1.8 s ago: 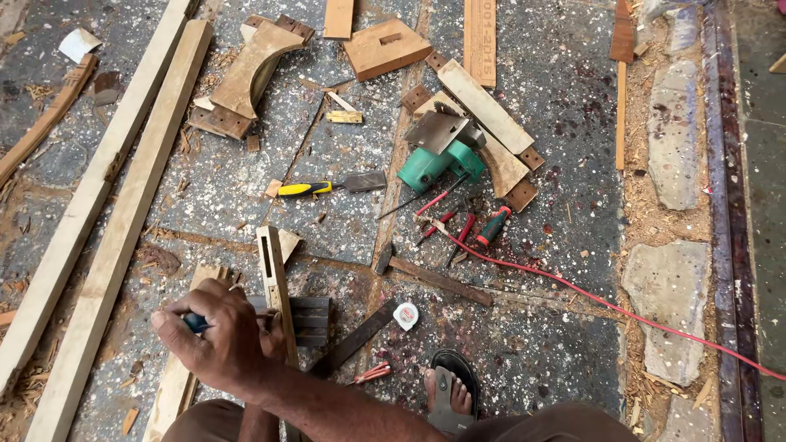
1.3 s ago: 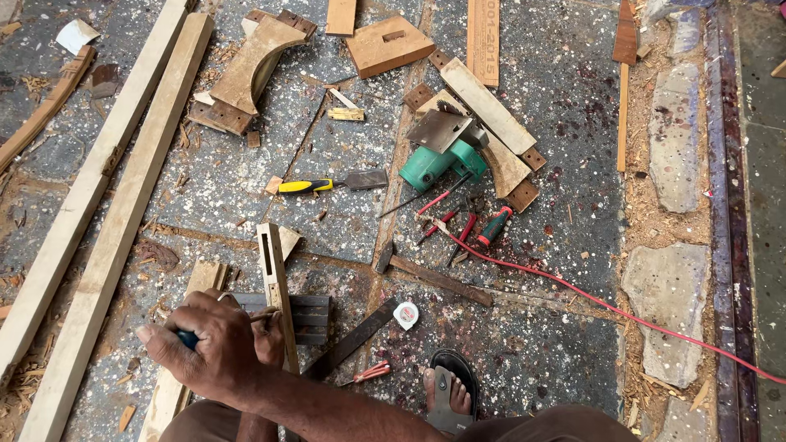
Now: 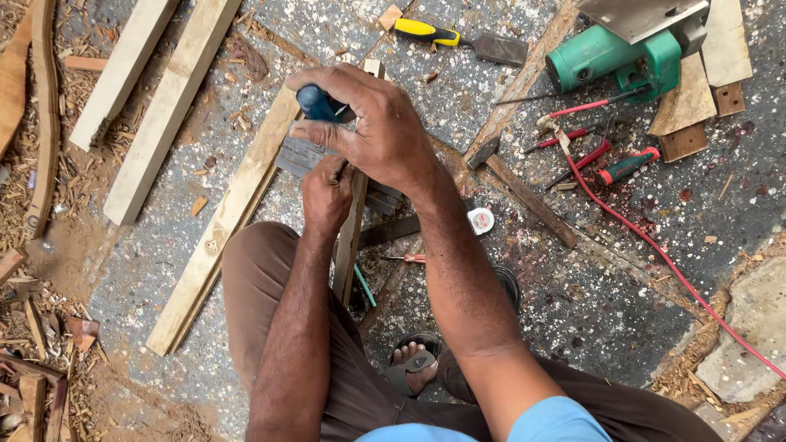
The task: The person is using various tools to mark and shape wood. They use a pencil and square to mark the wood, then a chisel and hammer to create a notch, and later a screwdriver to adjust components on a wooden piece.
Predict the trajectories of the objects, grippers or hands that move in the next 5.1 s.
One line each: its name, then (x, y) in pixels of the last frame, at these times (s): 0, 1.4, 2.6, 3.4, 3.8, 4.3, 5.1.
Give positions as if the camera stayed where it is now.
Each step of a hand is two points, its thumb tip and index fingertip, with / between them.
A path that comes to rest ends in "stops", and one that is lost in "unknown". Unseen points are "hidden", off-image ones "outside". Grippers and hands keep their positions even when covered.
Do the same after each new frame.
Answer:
teal-handled screwdriver: (324, 107) (309, 175) (325, 168) (356, 180) (372, 155) (334, 152) (342, 172)
slotted wooden rail with brass hinge: (355, 203) (336, 138) (341, 138) (361, 118) (363, 137) (369, 104) (370, 109)
left hand: (351, 164)/(350, 154) (313, 174)/(316, 164) (331, 170)/(331, 167) (355, 166)/(346, 162) (359, 173)/(355, 164) stops
right hand: (296, 135)/(296, 84) (287, 203)/(272, 177) (289, 178)/(278, 159) (319, 164)/(317, 134) (343, 149)/(351, 97) (332, 168)/(313, 123) (334, 186)/(313, 159)

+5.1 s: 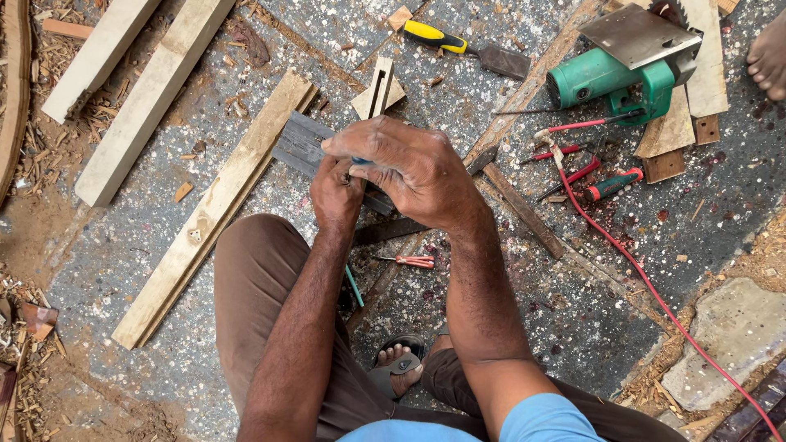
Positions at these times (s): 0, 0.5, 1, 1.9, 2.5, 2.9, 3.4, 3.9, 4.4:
teal-handled screwdriver: (361, 161) (344, 193) (327, 224) (300, 220) (287, 214) (278, 188) (308, 192) (302, 197) (335, 158)
slotted wooden rail with brass hinge: (376, 104) (380, 102) (370, 166) (372, 182) (368, 182) (370, 177) (368, 176) (364, 180) (367, 152)
left hand: (362, 168)/(356, 156) (364, 162)/(358, 159) (339, 173)/(348, 172) (331, 173)/(334, 171) (338, 168)/(337, 167) (335, 173)/(333, 172) (352, 170)/(344, 168) (353, 170)/(345, 169) (360, 166)/(353, 164)
right hand: (351, 174)/(334, 146) (363, 139)/(350, 150) (301, 217)/(324, 231) (252, 209)/(217, 184) (273, 199)/(245, 196) (263, 179)/(248, 181) (272, 177)/(251, 171) (314, 177)/(280, 179) (313, 165)/(295, 165)

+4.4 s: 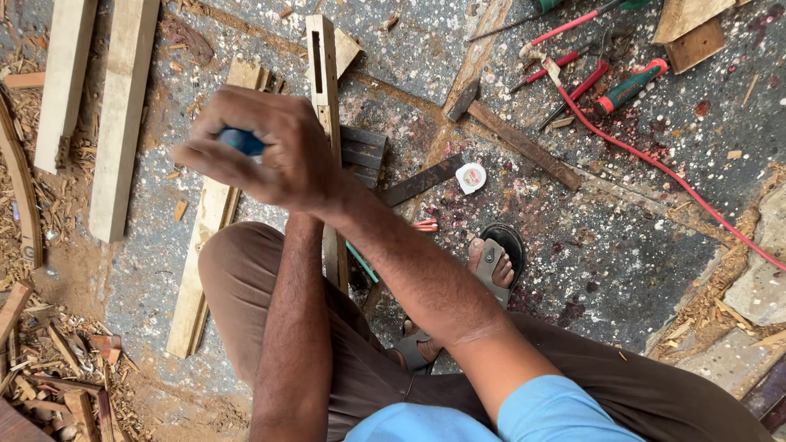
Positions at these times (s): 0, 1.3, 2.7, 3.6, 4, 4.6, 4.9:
teal-handled screwdriver: (243, 142) (382, 90) (310, 77) (304, 69) (305, 101) (302, 87) (297, 85)
slotted wooden rail with brass hinge: (328, 129) (326, 147) (306, 192) (307, 156) (304, 169) (277, 169) (277, 165)
left hand: (324, 145)/(316, 144) (325, 142)/(324, 137) (331, 119)/(329, 105) (330, 124)/(328, 110) (333, 124)/(330, 117) (327, 123)/(322, 117) (333, 121)/(330, 114)
right hand: (205, 155)/(210, 158) (439, 33)/(371, 81) (273, 64)/(275, 74) (270, 57)/(288, 89) (269, 99)/(293, 123) (262, 82)/(272, 103) (257, 75)/(268, 94)

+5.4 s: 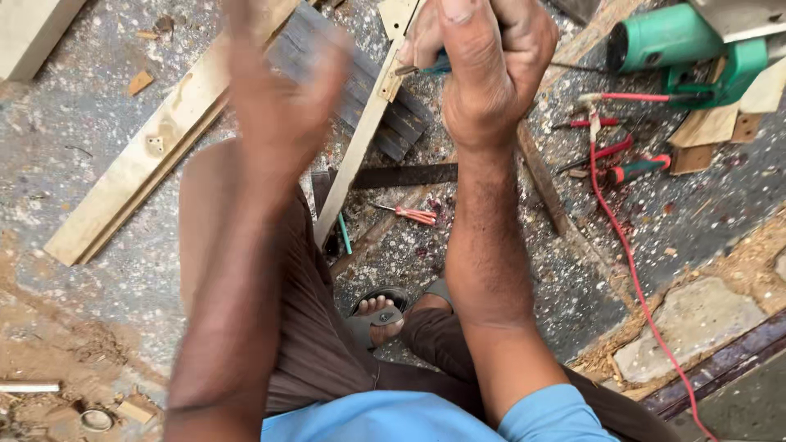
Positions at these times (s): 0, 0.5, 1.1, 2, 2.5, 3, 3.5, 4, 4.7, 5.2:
teal-handled screwdriver: (432, 66) (409, 48) (481, 109) (475, 101) (460, 102) (410, 74) (433, 75) (406, 81) (444, 132) (370, 119)
slotted wooden rail with brass hinge: (373, 113) (362, 85) (367, 85) (379, 91) (381, 99) (402, 109) (393, 95) (394, 93) (387, 113) (387, 113)
left hand: (343, 73)/(275, 22) (386, 117)/(366, 106) (390, 119)/(370, 107) (391, 122)/(374, 103) (388, 121)/(367, 104) (405, 137)/(387, 121) (397, 129)/(376, 114) (403, 126)/(377, 112) (467, 93)/(446, 101) (400, 70)/(399, 118)
right hand: (465, 10)/(433, 38) outside/(427, 5) (500, 120)/(499, 98) (492, 119)/(487, 93) (485, 108)/(485, 94) outside/(399, 23) (488, 27)/(462, 74) (501, 43)/(466, 79) (444, 99)/(412, 112) (316, 189)/(333, 200)

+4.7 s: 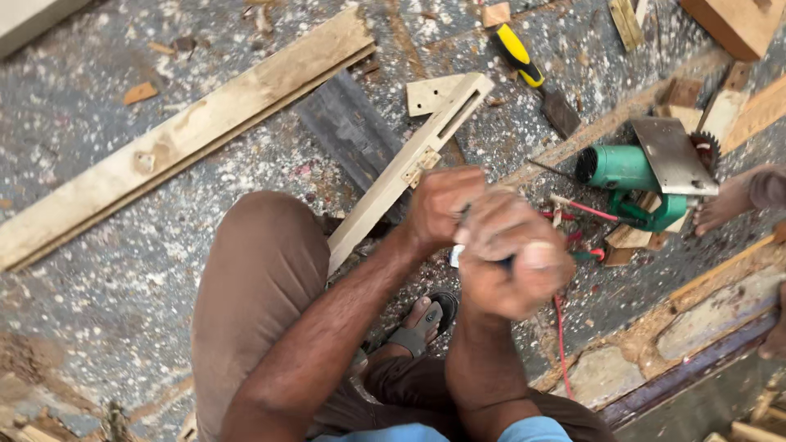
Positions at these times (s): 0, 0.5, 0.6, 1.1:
teal-handled screwdriver: (491, 248) (435, 225) (430, 241) (443, 241)
left hand: (500, 205)/(477, 201) (472, 192)/(447, 218) (479, 197)/(448, 223) (471, 219)/(441, 238)
right hand: (535, 259)/(490, 245) (399, 300)/(397, 300) (388, 308)/(388, 309) (393, 307)/(385, 317)

